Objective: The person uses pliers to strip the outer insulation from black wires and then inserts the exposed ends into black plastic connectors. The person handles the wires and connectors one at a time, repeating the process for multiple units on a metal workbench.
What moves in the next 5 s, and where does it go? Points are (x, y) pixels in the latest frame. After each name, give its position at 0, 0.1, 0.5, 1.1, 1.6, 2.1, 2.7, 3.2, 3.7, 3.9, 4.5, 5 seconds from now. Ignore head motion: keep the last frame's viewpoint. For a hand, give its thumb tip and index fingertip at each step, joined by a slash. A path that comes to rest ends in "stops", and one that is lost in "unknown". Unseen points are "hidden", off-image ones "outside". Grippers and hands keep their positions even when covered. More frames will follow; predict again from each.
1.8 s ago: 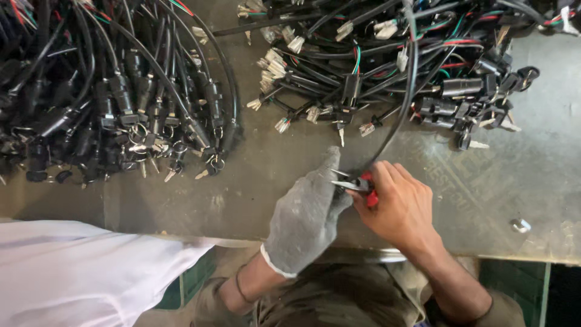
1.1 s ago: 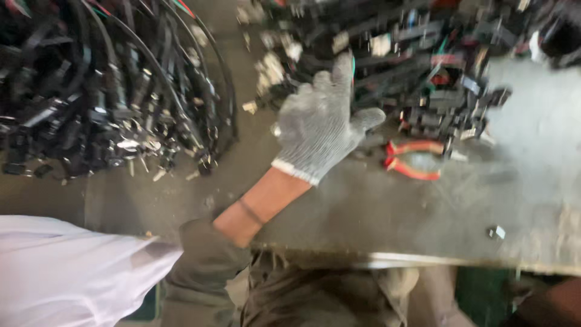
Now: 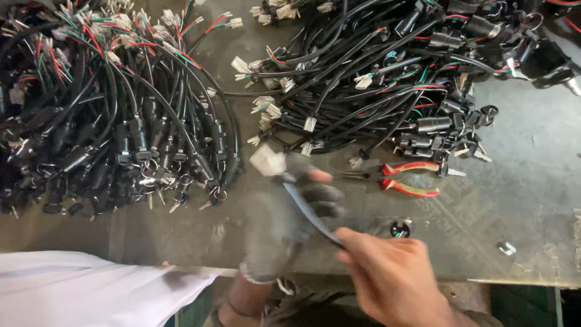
red and yellow needle-nose pliers: (396, 178) (396, 178) (396, 178) (396, 178) (396, 178) (396, 178) (396, 178) (396, 178) (396, 178) (396, 178) (418, 201) (368, 230)
black ignition switch with cable: (331, 236) (331, 239) (402, 270) (360, 219) (312, 203) (303, 215) (306, 212) (287, 237) (299, 255) (315, 180) (353, 183) (399, 190)
left hand: (310, 201)/(334, 186) (252, 209)/(292, 204) (401, 265)/(397, 250) (358, 233)/(371, 221) (332, 210)/(334, 195) (346, 228)/(334, 198) (350, 231)/(352, 211) (336, 258)/(346, 231) (334, 258)/(344, 242) (338, 236)/(344, 217) (323, 233)/(328, 222) (332, 247)/(337, 203)
right hand: (346, 255)/(340, 242) (335, 253)/(334, 246) (424, 267)/(405, 239) (516, 141)/(477, 145) (362, 212)/(370, 193) (365, 227)/(360, 200) (366, 229)/(352, 214) (335, 254)/(330, 247) (334, 265)/(323, 253) (349, 241)/(348, 223) (419, 207)/(418, 193) (354, 229)/(368, 218)

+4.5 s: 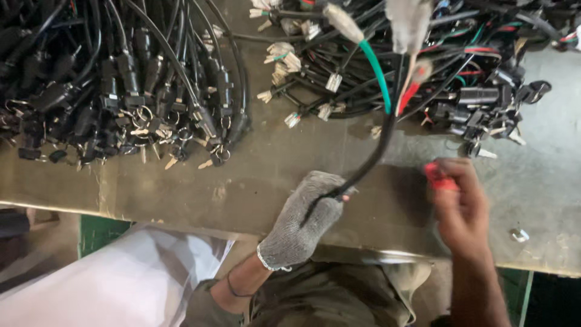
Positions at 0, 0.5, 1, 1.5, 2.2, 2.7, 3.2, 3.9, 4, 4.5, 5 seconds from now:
red and yellow needle-nose pliers: (439, 178) (383, 205) (376, 205) (379, 210) (373, 205) (406, 167) stops
black ignition switch with cable: (377, 153) (430, 165) (413, 150) (436, 161) (426, 158) (425, 131) hidden hidden hidden hidden hidden
black ignition switch with cable: hidden hidden hidden hidden hidden hidden hidden outside (525, 119) (429, 191) (354, 185)
left hand: (335, 204)/(341, 193) (348, 221)/(354, 173) (357, 227)/(345, 179) (346, 213)/(345, 179) (358, 232)/(357, 175) (369, 224)/(364, 165) (363, 211)/(360, 170) (404, 221)/(396, 162) (414, 213)/(404, 153) (366, 175)/(377, 164) (309, 151)/(335, 153)
right hand: (438, 184)/(436, 169) (363, 201)/(382, 192) (359, 210)/(367, 187) (363, 209)/(378, 199) (362, 211)/(364, 191) (379, 193)/(382, 173) outside outside/(545, 130) (528, 142)/(480, 147) (397, 222)/(375, 211) (357, 200)/(357, 178)

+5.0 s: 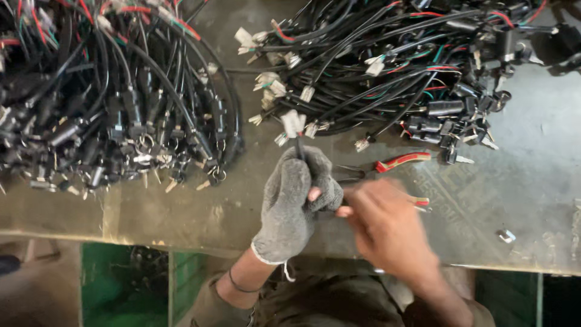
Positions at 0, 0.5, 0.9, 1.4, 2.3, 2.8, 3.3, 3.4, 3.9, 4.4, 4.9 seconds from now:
red and yellow needle-nose pliers: (387, 176) (387, 176) (387, 176) (387, 176) (387, 176) (387, 176) (387, 176) (387, 176) (387, 176) (387, 176) (400, 188)
black ignition switch with cable: (340, 195) (420, 247) (376, 163) (302, 202) (358, 142) (336, 162) (303, 234) (304, 238) (350, 158) (363, 147) (388, 170)
left hand: (295, 166)/(320, 167) (394, 264)/(404, 249) (343, 214)/(362, 204) (352, 214)/(341, 187) (356, 215)/(352, 181) (360, 222)/(367, 191) (341, 264)/(354, 237) (342, 272)/(355, 244) (360, 218)/(369, 205) (349, 216)/(353, 187) (339, 222)/(351, 194)
right hand: (346, 211)/(343, 189) (504, 239)/(483, 231) (415, 179)/(396, 150) (362, 211)/(366, 183) (368, 213)/(360, 198) (360, 217)/(360, 222) (363, 259)/(358, 246) (361, 264)/(354, 246) (365, 228)/(362, 208) (359, 218)/(369, 198) (374, 199)/(399, 175)

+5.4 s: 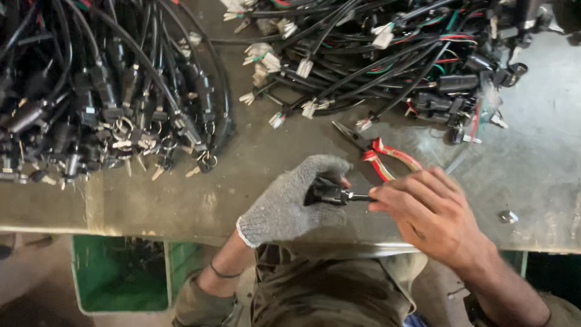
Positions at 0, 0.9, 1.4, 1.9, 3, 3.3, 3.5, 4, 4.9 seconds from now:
red and yellow needle-nose pliers: (378, 154) (378, 154) (378, 154) (378, 154) (375, 207) (380, 205) (380, 196) (370, 202) (361, 196)
black ignition switch with cable: (372, 197) (370, 186) (369, 189) (380, 170) (402, 207) (398, 205) (399, 194) (385, 154) (408, 187)
left hand: (344, 218)/(347, 170) (339, 210)/(342, 177) (341, 211)/(341, 178) (316, 203)/(333, 174) (344, 234)/(356, 187) (349, 235)/(360, 184) (354, 236)/(360, 181) (349, 213)/(339, 174) (351, 240)/(362, 185)
right hand: (383, 204)/(378, 192) (353, 196)/(356, 186) (351, 195)/(356, 186) (381, 184)/(421, 156) (362, 203)/(371, 188) (372, 198)/(383, 193) (370, 196)/(374, 177) (357, 201)/(367, 182) (334, 197)/(358, 189)

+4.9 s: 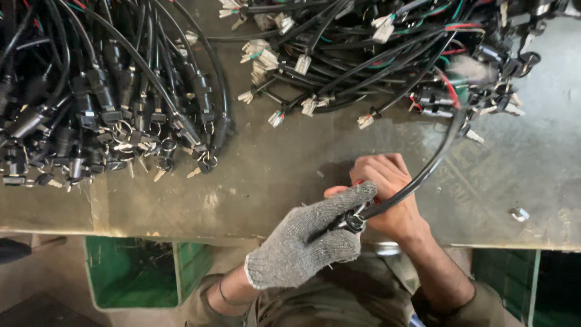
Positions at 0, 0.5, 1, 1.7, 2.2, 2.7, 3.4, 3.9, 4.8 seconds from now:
red and yellow needle-nose pliers: (365, 193) (368, 199) (373, 203) (401, 145) stops
black ignition switch with cable: (413, 184) (395, 161) (409, 202) outside hidden hidden hidden hidden hidden
black ignition switch with cable: hidden hidden hidden hidden (452, 28) (359, 150) (411, 215) (339, 195) (306, 158)
left hand: (353, 240)/(365, 183) (347, 215)/(341, 161) (356, 244)/(367, 185) (359, 220)/(350, 174) (379, 236)/(390, 190) (392, 213)/(379, 164) (379, 184)/(394, 166) (358, 204)/(362, 189) (337, 174)/(335, 153)
right hand: (337, 195)/(362, 186) (352, 198)/(366, 185) (342, 196)/(366, 190) outside (462, 27)/(471, 29) (416, 184)/(401, 151) (388, 265)/(383, 249) (384, 222)/(394, 191) (352, 189)/(364, 162)

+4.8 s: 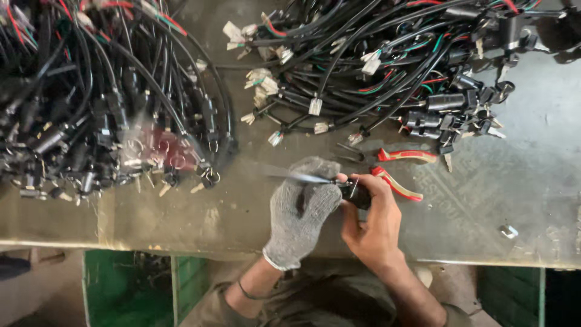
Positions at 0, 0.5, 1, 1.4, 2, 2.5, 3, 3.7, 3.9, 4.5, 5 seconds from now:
red and yellow needle-nose pliers: (388, 166) (388, 166) (388, 166) (388, 166) (388, 166) (388, 166) (397, 180) (374, 207) (373, 206) (372, 215) (371, 225)
black ignition switch with cable: (304, 177) (287, 204) (289, 208) (296, 202) (284, 216) (308, 141) (374, 157) (407, 161) (384, 155) (411, 155) (426, 180)
left hand: (333, 193)/(331, 173) (350, 218)/(343, 191) (349, 221)/(342, 195) (341, 217)/(346, 192) (334, 243)/(347, 223) (340, 210)/(351, 180) (328, 212)/(334, 194) (332, 233)/(334, 180) (344, 240)/(325, 175) (339, 222)/(332, 186) (349, 261)/(364, 211)
right hand: (348, 207)/(359, 182) (355, 211)/(354, 187) (353, 219)/(353, 193) (350, 213)/(343, 200) (338, 234)/(343, 238) (357, 204)/(367, 185) (390, 192)/(400, 174) (352, 205)/(372, 195) (357, 217)/(365, 192) (363, 219)/(374, 205) (354, 229)/(360, 206)

